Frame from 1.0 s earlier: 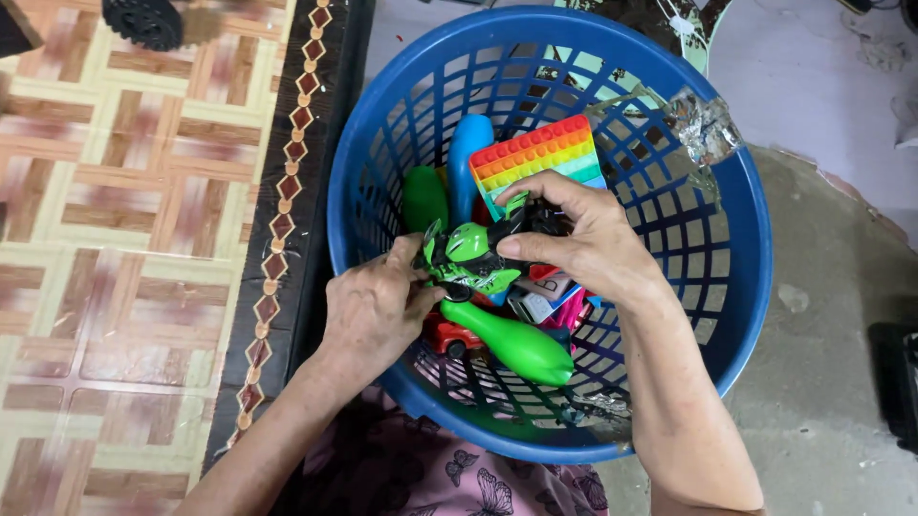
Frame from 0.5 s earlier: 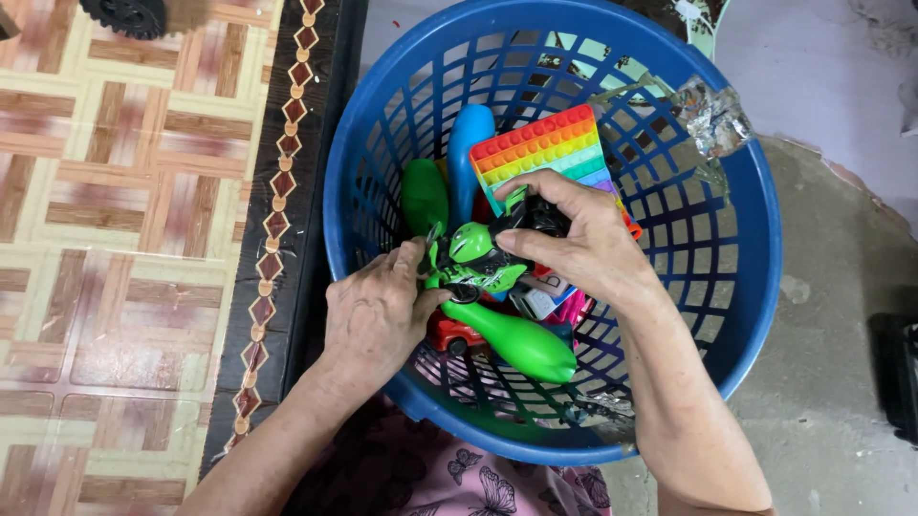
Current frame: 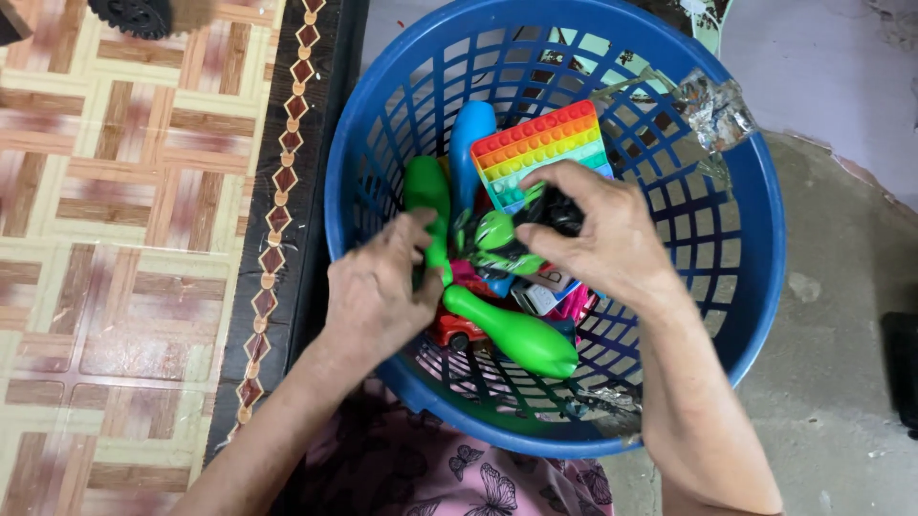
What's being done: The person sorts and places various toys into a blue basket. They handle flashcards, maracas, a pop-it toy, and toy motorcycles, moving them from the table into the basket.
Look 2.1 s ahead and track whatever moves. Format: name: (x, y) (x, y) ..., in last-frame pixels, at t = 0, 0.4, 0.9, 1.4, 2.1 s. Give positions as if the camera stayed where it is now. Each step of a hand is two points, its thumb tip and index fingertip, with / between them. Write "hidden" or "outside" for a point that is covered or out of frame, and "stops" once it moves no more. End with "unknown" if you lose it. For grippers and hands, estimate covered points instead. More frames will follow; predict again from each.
green and black toy motorcycle: (516, 234) (638, 231) (659, 228) (660, 273) (663, 293)
rainbow pop-it toy: (549, 172) (549, 172) (573, 181) (588, 177) (574, 193)
left hand: (438, 267)/(429, 222) (438, 179)/(432, 131) (537, 220)/(551, 186) (507, 206)/(516, 179) (490, 188)/(483, 152)
right hand: (527, 231)/(529, 187) (642, 226)/(658, 183) (669, 222)/(685, 185) (651, 265)/(664, 235) (507, 270)/(549, 185)

